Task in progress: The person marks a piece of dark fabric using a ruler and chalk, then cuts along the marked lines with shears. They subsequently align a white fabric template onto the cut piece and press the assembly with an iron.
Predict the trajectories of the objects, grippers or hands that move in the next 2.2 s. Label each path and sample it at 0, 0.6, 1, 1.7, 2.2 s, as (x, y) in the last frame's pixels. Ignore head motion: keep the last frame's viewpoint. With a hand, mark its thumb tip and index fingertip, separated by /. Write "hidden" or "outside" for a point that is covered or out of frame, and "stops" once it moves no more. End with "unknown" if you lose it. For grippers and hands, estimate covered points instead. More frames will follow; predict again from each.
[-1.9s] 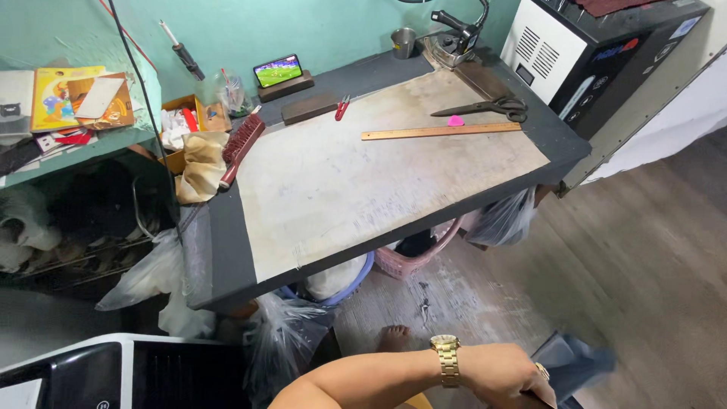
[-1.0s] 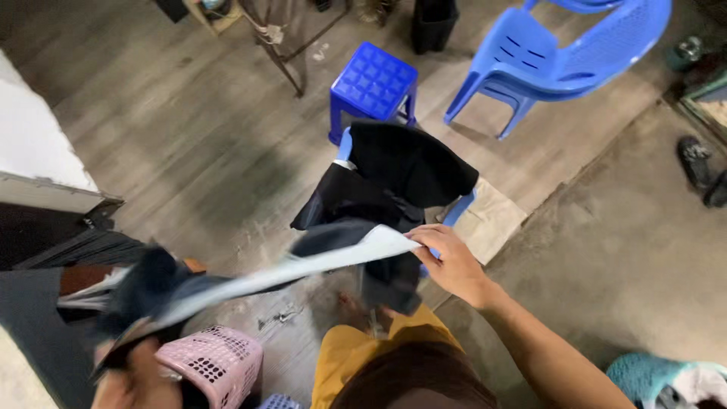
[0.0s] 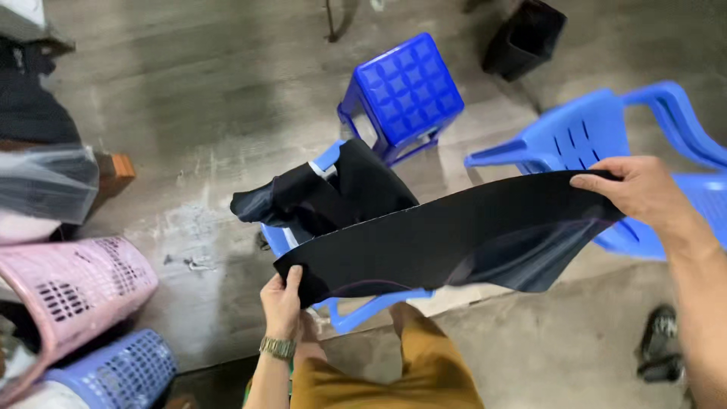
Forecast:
black fabric panel with navy lining: (449, 242) (410, 195) (371, 208) (355, 210) (355, 210)
navy and white fabric panel: (290, 199) (290, 199) (290, 199) (280, 203) (174, 276)
left hand: (297, 264)/(297, 280) (323, 213)/(326, 217) (299, 230)/(297, 226) (289, 217)/(292, 219) (195, 317)/(185, 327)
right hand: (570, 178)/(577, 185) (473, 116)/(482, 110) (391, 193)/(404, 169) (379, 191)/(383, 172) (221, 290)/(202, 283)

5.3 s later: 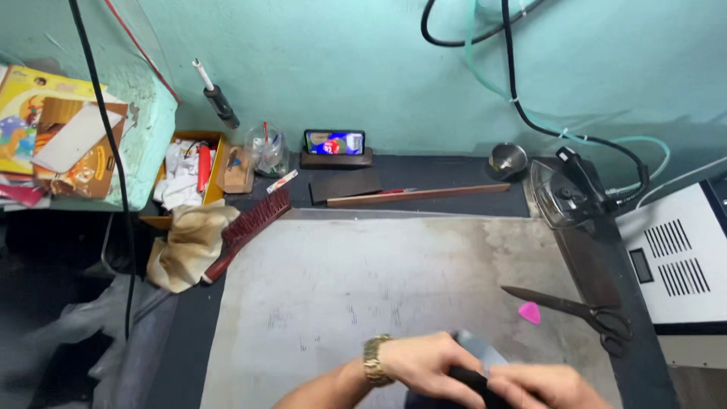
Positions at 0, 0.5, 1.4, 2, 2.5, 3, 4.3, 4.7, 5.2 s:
navy and white fabric panel: (460, 381) (387, 361) (409, 340) (386, 296) (366, 316) (362, 322) (408, 348) (395, 364) (408, 348)
large tailor's shears: (582, 310) (582, 310) (582, 310) (582, 310) (569, 293) (590, 294) stops
pink tailor's chalk: (529, 311) (561, 340) (593, 367) (617, 387) stops
left hand: (474, 393)/(481, 383) (413, 390)/outside (318, 336)/(317, 339) (264, 376)/(264, 364) (260, 382)/(233, 376) (260, 377)/(224, 392) (333, 389)/(332, 379) (228, 388)/(223, 367) (423, 346)/(427, 321)
right hand: (509, 375)/(496, 371) (554, 364)/(548, 349) (540, 324)/(528, 317) (525, 361)/(514, 347) (576, 307)/(581, 304) (497, 351)/(520, 338) (503, 382)/(507, 368) (519, 348)/(523, 338) (591, 282)/(601, 267)

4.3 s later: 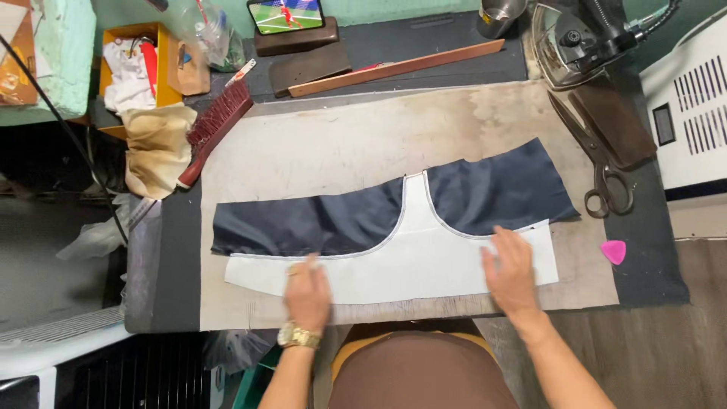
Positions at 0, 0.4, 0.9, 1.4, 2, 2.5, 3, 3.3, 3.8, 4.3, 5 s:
navy and white fabric panel: (403, 236) (392, 250) (396, 234) stops
steam iron: (579, 40) (579, 40) (579, 40) (579, 40) (572, 41) (503, 240) (424, 233) (423, 180) (413, 244) (411, 226) (419, 182)
dark brown pressing block: (616, 123) (616, 123) (611, 112) (490, 213) (429, 252) (318, 271) (299, 268) (300, 269) (297, 268) (256, 268) (183, 253)
left hand: (318, 270)/(317, 261) (221, 274)/(214, 258) (394, 219)/(396, 194) (489, 250)/(470, 202) (429, 282)/(423, 251) (324, 292)/(314, 262) (305, 289)/(294, 266) (306, 290)/(295, 267) (305, 288)/(294, 266) (265, 290)/(251, 268) (201, 268)/(173, 262)
right hand: (485, 250)/(491, 237) (505, 218)/(510, 207) (601, 144)/(616, 125) (548, 103)/(564, 65) (575, 25)/outside (507, 200)/(514, 216) (415, 207)/(441, 221) (413, 150)/(439, 166) (408, 216)/(432, 235) (409, 202)/(431, 220) (414, 147)/(436, 168)

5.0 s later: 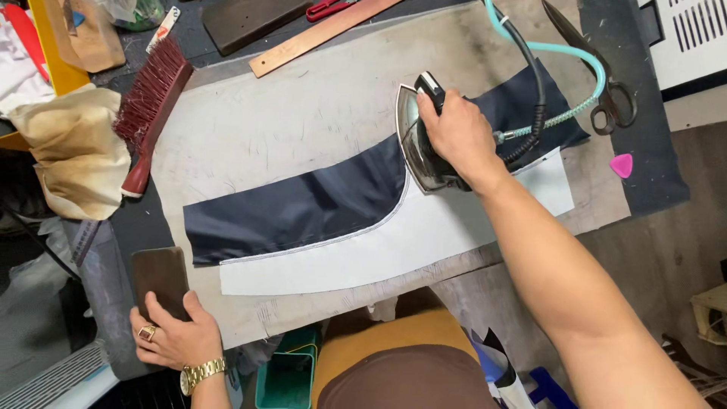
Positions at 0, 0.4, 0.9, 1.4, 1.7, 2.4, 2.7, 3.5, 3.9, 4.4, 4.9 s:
steam iron: (432, 139) (434, 208) (442, 196) (437, 156) (438, 159) (438, 178) (434, 149) (443, 159) (486, 199) (576, 202) (492, 194)
dark brown pressing block: (161, 284) (160, 283) (159, 283) (162, 284) (254, 259) (355, 266) (355, 266) (357, 264) (363, 260) stops
left hand: (188, 292)/(151, 296) (188, 291)/(151, 296) (187, 292)/(151, 296) (192, 293)/(152, 297) (272, 285)/(244, 267) (356, 285)/(346, 263) (356, 286)/(346, 263) (360, 275)/(348, 262) (361, 273)/(347, 257) stops
right hand: (421, 98)/(445, 119) (427, 181)/(449, 199) (438, 164)/(462, 184) (428, 121)/(455, 142) (429, 124)/(455, 144) (430, 141)/(454, 161) (421, 109)/(446, 122) (425, 123)/(446, 134) (448, 185)/(468, 181) (542, 208)/(562, 197) (442, 199)/(467, 191)

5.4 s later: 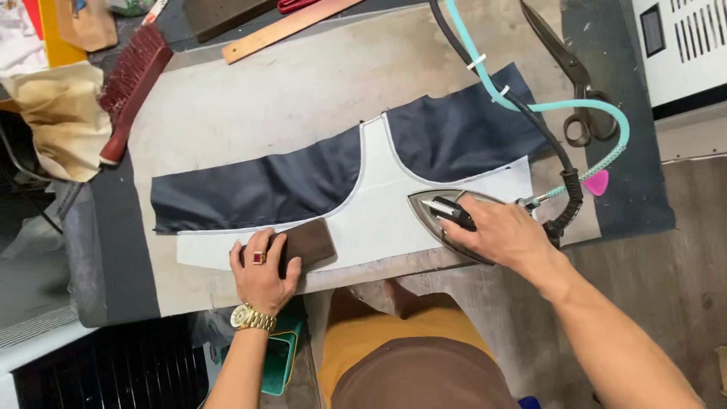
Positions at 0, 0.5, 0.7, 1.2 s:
steam iron: (466, 225) (349, 229) (353, 225) (345, 224)
dark brown pressing block: (300, 247) (257, 256) (248, 252) (244, 253)
left hand: (298, 257)/(285, 235) (261, 277)/(246, 250) (252, 273)/(236, 249) (248, 273)/(233, 248)
right hand: (440, 224)/(468, 220) (336, 206)/(358, 217) (351, 195)/(369, 207) (348, 189)/(365, 207)

